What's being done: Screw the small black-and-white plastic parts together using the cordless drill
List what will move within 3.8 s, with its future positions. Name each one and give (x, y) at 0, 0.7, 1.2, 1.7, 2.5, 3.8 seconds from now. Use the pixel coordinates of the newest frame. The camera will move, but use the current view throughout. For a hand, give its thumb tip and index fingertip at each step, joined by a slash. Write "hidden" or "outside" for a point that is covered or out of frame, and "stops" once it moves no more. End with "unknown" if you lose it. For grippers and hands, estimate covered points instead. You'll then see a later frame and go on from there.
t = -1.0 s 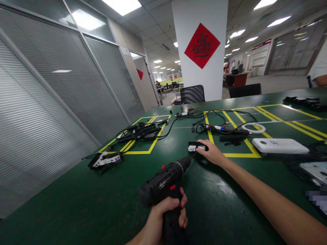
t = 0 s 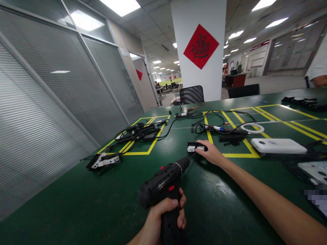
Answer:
black cordless drill: (166, 189) (164, 188) (162, 187) (155, 189) (226, 237) (230, 235)
left hand: (177, 200)/(183, 193) (175, 198)/(181, 192) (173, 198)/(179, 193) (169, 198)/(175, 189) outside/(208, 226) (198, 153)/(198, 143)
right hand: (198, 149)/(196, 143) (198, 150)/(196, 143) (198, 150)/(196, 142) (198, 150)/(196, 141) (208, 139)/(203, 139) (211, 134)/(209, 135)

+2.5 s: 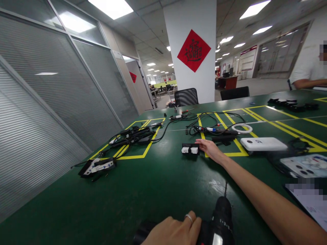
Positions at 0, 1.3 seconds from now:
left hand: (196, 244)/(201, 222) (191, 154)/(191, 145)

